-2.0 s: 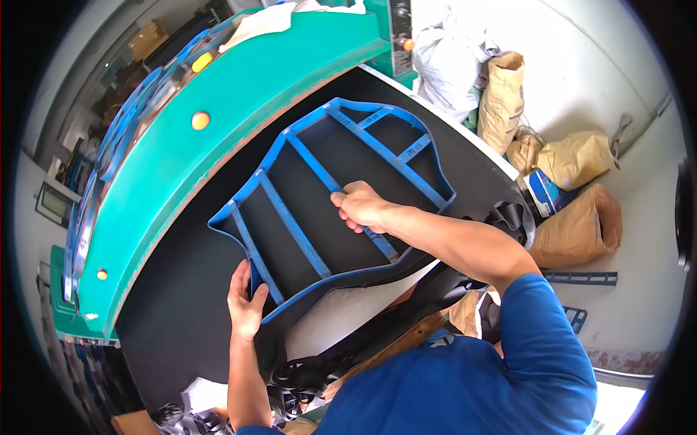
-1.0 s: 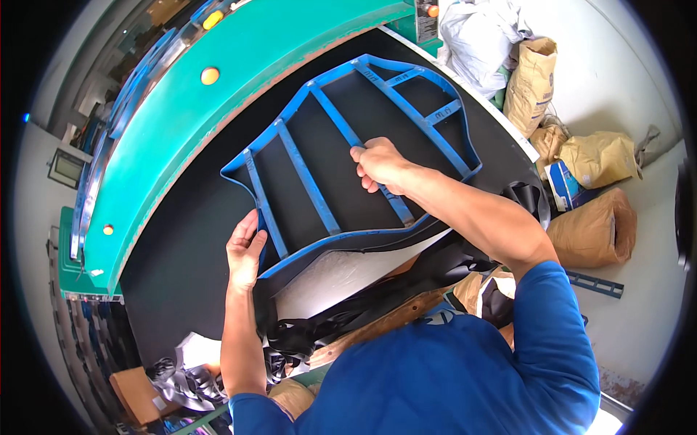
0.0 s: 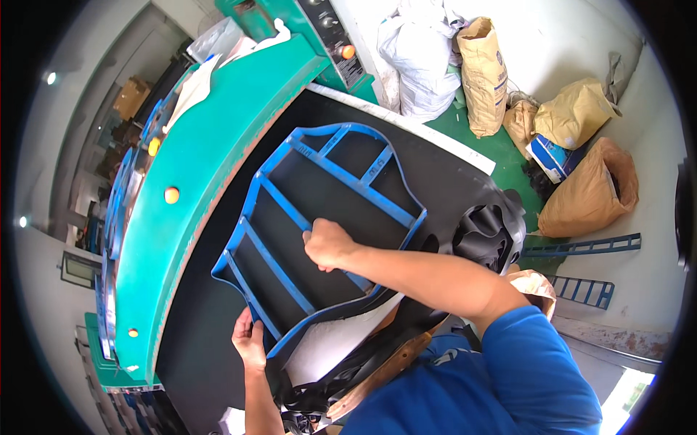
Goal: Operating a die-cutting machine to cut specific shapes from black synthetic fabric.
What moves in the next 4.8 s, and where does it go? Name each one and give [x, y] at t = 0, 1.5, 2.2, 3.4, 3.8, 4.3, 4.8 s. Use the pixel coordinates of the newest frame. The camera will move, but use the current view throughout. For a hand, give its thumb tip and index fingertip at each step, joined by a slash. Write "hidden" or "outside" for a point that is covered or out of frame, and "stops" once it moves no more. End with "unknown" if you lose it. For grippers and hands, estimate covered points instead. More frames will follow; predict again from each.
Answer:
large blue cutting die with crossbars: [310, 228] [307, 232] [307, 229] [282, 244] [242, 208] [253, 169] [259, 167]
layered black synthetic fabric: [216, 304] [216, 304] [216, 304] [226, 327] [199, 311] [199, 285] [204, 287]
wooden sliding cutting board: [370, 383] [370, 383] [370, 383] [336, 395] [274, 338] [246, 287] [249, 291]
left hand: [259, 325]/[251, 308] [265, 314]/[257, 303] [265, 312]/[259, 303] [282, 423]/[280, 418] [238, 365]/[241, 364] [216, 324]/[218, 325] [217, 322]/[222, 330]
right hand: [307, 235]/[315, 258] [309, 226]/[317, 240] [310, 222]/[318, 234] [383, 330]/[383, 335] [304, 269]/[308, 272] [272, 230]/[274, 228] [273, 224]/[281, 228]

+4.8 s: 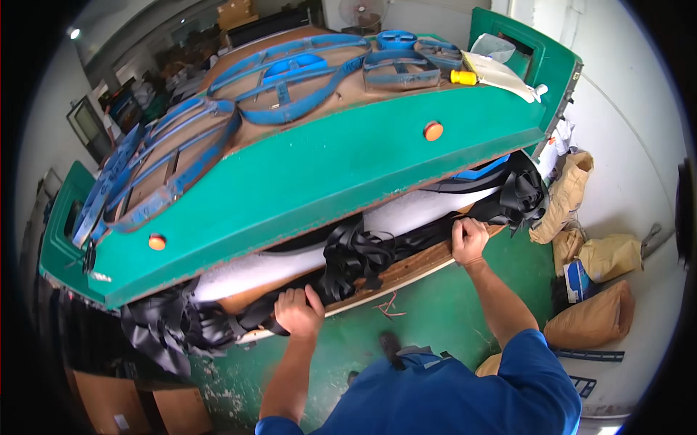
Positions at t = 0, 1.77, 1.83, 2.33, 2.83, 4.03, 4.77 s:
large blue cutting die with crossbars: [481, 169] hidden hidden hidden hidden [455, 170] [461, 202]
layered black synthetic fabric: [338, 239] [342, 242] [342, 242] [342, 242] [348, 224] [312, 231] [319, 259]
wooden sliding cutting board: [397, 272] [389, 272] [389, 272] [389, 272] [376, 259] [398, 314] [415, 384]
left hand: [307, 288]/[306, 300] [302, 285]/[298, 292] [300, 287]/[297, 295] [304, 287]/[302, 297] [309, 270]/[303, 275] [328, 348]/[320, 349] [254, 324]/[233, 302]
right hand: [456, 221]/[458, 228] [437, 218]/[441, 223] [436, 229]/[440, 231] [443, 221]/[447, 225] [428, 209]/[434, 213] [452, 280]/[459, 283] [490, 247]/[490, 222]

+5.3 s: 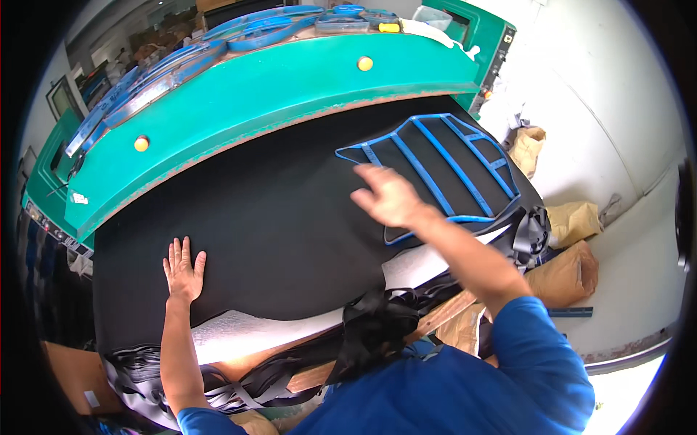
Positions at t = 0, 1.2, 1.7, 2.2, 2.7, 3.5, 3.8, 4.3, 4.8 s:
large blue cutting die with crossbars: [438, 174] [450, 168] [444, 170] [385, 201] [259, 229] [260, 240] [264, 231] [263, 223] [269, 227]
left hand: [203, 253]/[183, 239] [386, 254]/[377, 212] [406, 239]/[405, 235] [309, 282]/[298, 281] [192, 301]/[182, 299] [190, 306]/[181, 301] [176, 299]/[159, 288] [165, 298]/[165, 294] [163, 300]/[166, 292]
right hand: [363, 195]/[368, 169] [437, 200]/[437, 196] [478, 155]/[477, 147] [441, 173]/[446, 158] [324, 199]/[336, 181] [320, 210]/[330, 187] [319, 211]/[329, 189] [315, 217]/[319, 204] [317, 220]/[323, 201]

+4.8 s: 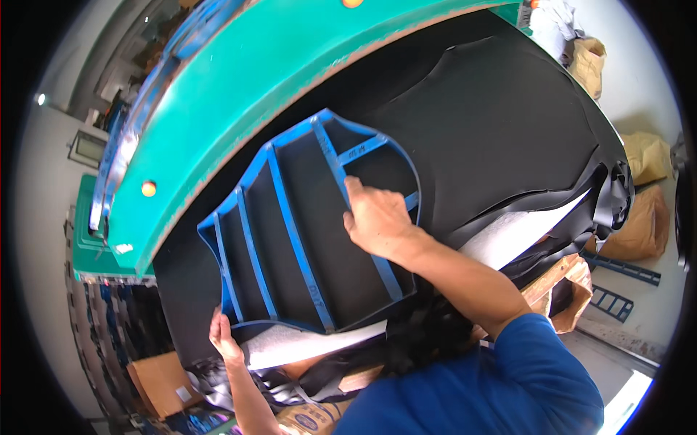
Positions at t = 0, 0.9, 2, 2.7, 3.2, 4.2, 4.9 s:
large blue cutting die with crossbars: [303, 226] [310, 239] [299, 239] [302, 242] [315, 244] [316, 259] [320, 301]
layered black synthetic fabric: [348, 185] [348, 185] [325, 206] [301, 233] [315, 268] [315, 268] [351, 280]
wooden sliding cutting board: [365, 377] [365, 377] [376, 364] [380, 361] [376, 350] [367, 360] [375, 356]
left hand: [223, 316]/[224, 306] [225, 308]/[226, 304] [331, 378]/[324, 374] [327, 374]/[321, 371] [225, 311]/[212, 305] [245, 338]/[230, 328] [312, 367]/[310, 363]
right hand: [351, 212]/[354, 187] [355, 205]/[362, 170] [489, 299]/[489, 302] [501, 297]/[496, 296] [471, 313]/[478, 315] [454, 318]/[464, 301] [480, 326]/[479, 322]

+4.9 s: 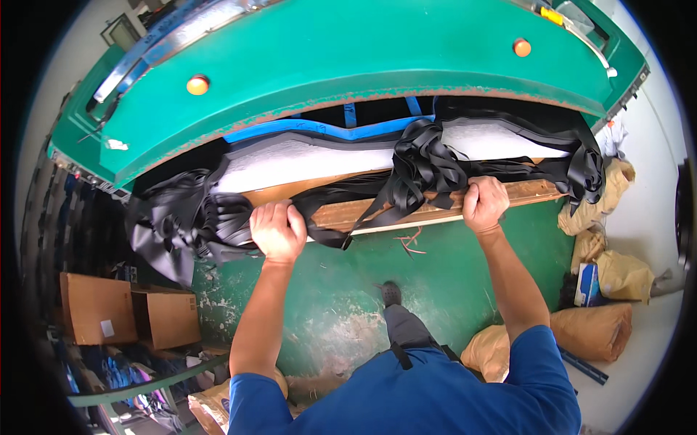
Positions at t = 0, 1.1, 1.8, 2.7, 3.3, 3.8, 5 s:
large blue cutting die with crossbars: [343, 122] [365, 133] hidden hidden [332, 125] [347, 166] [342, 168]
layered black synthetic fabric: [370, 125] [394, 148] [394, 148] [394, 148] [370, 135] [333, 184] [273, 185]
wooden sliding cutting board: [365, 212] [369, 214] [370, 211] [372, 202] [372, 208] [373, 290] [311, 318]
left hand: [291, 207]/[290, 204] [208, 99]/[203, 105] [294, 202]/[293, 204] [304, 188]/[294, 189] [310, 200]/[302, 200] [319, 290]/[309, 288] [287, 235]/[282, 234]
right hand: [475, 187]/[474, 185] [530, 62]/[529, 72] [492, 162]/[493, 171] [478, 172]/[480, 173] [484, 183]/[484, 182] [492, 258]/[497, 263] [427, 167]/[436, 152]

